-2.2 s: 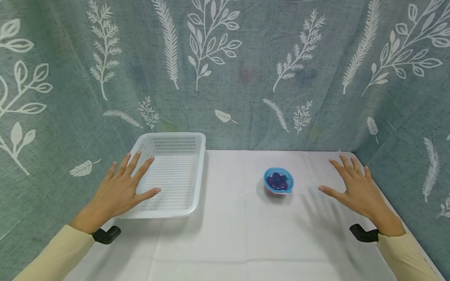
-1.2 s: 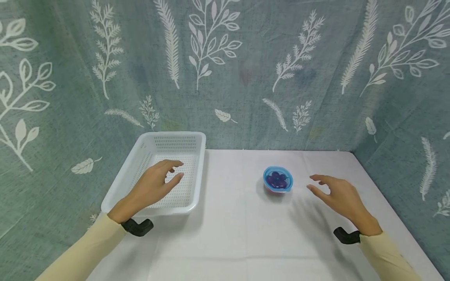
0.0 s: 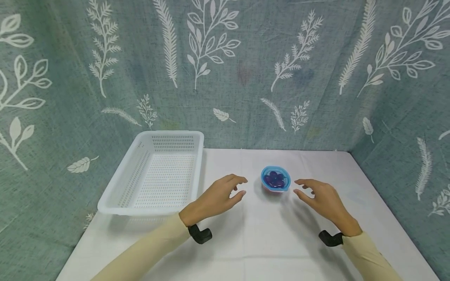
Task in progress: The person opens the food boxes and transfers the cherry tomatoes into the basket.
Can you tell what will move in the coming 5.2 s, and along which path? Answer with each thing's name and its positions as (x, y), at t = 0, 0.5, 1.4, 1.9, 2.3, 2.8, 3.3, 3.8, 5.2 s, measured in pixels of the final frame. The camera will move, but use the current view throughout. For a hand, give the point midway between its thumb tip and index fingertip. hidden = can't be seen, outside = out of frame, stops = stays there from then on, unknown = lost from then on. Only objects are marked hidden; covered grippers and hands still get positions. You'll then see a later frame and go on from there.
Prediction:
left hand: (238, 187) (243, 181) (256, 175) (260, 176) stops
right hand: (286, 187) (283, 186) (279, 190) (276, 192) (276, 191) stops

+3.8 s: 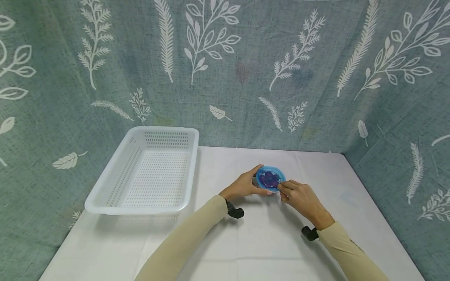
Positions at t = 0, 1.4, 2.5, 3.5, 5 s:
round blue plastic lid: (270, 178) (270, 179) (270, 178) (270, 179) (288, 168)
right hand: (272, 189) (271, 188) (276, 189) (273, 190) (289, 180)

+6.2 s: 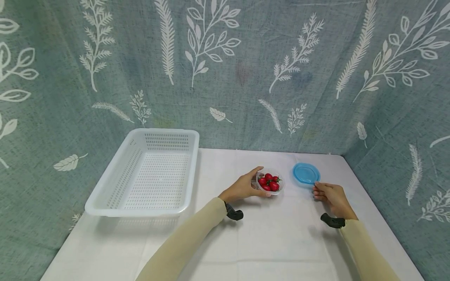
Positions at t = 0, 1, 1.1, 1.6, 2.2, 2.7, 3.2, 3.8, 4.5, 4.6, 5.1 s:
left hand: (257, 180) (257, 180) (257, 180) (257, 179) (257, 179) (257, 179) (257, 179) (258, 179) (261, 172) (262, 175) (265, 186)
right hand: (306, 183) (306, 186) (306, 186) (304, 179) (285, 181) (275, 181) (271, 181) stops

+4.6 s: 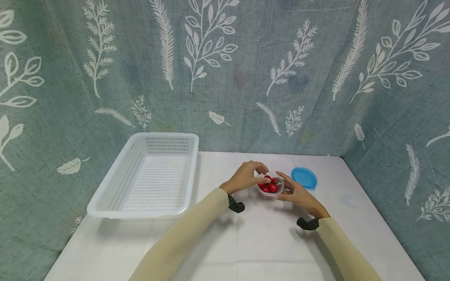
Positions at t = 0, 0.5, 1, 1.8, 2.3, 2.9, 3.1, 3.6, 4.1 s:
red cherry tomato: (273, 188) (273, 188) (273, 187) (270, 177) (261, 171) (254, 166) (248, 163) (224, 157) (205, 151)
left hand: (261, 177) (264, 187) (263, 188) (262, 178) (253, 173) (247, 169) (242, 166) (218, 160) (199, 153)

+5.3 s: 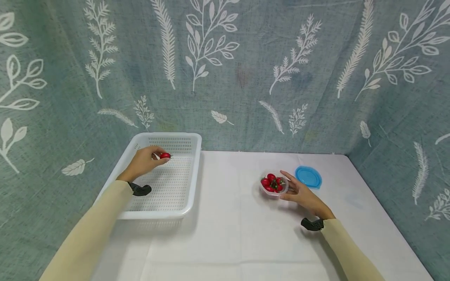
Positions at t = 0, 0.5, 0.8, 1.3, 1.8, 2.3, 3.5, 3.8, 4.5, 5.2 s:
red cherry tomato: (165, 155) (159, 161) (158, 164) (156, 168) stops
left hand: (160, 157) (152, 162) (151, 165) (160, 160) (184, 153) (211, 155) (260, 186) (261, 188) stops

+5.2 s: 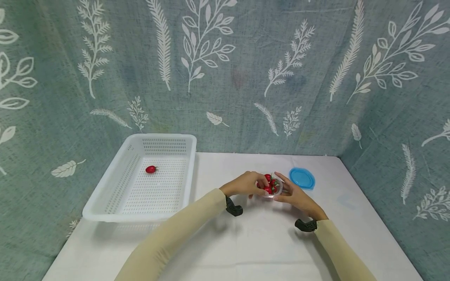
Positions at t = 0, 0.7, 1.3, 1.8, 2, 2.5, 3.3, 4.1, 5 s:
red cherry tomato: (267, 189) (267, 187) (261, 172) (252, 163) (245, 162) (220, 156) (183, 157) (159, 166) (147, 177)
left hand: (259, 191) (259, 188) (254, 175) (244, 166) (237, 164) (213, 158) (175, 159) (152, 168) (139, 178)

